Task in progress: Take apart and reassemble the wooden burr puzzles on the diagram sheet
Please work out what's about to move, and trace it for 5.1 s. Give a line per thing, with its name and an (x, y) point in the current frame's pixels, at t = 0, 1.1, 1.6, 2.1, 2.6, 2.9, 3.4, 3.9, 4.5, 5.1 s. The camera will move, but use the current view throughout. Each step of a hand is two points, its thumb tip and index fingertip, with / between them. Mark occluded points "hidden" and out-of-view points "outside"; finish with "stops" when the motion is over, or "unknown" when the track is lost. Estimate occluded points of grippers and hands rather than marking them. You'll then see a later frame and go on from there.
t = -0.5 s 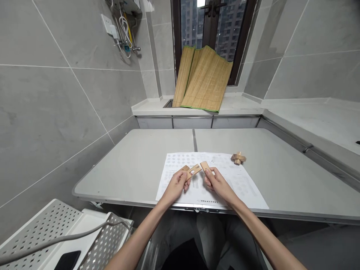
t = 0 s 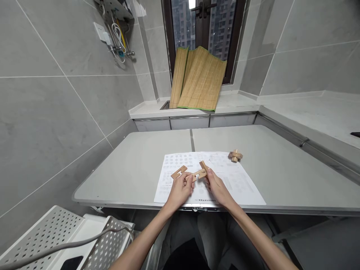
slotted wooden puzzle piece with dark mark: (199, 175) (205, 175) (203, 174) (191, 169) (189, 170) (167, 166) (167, 168) (175, 166) (184, 169) (195, 171)
slotted wooden puzzle piece: hidden (199, 174) (196, 175) (188, 174) (187, 176) (166, 171) (168, 173) (174, 172) (181, 176) (194, 174)
notched brown wooden puzzle piece: (179, 172) (179, 172) (179, 172) (179, 172) (179, 172) (179, 172) (179, 171) (185, 169) (186, 175) (195, 173)
left hand: (195, 175)/(195, 181) (198, 177)/(198, 182) (197, 179)/(196, 189) (188, 175)/(192, 181) (185, 177)/(189, 182) (167, 173)/(171, 178) (169, 176)/(173, 176) (177, 175)/(181, 175) (184, 180)/(186, 183) (191, 185)/(192, 191)

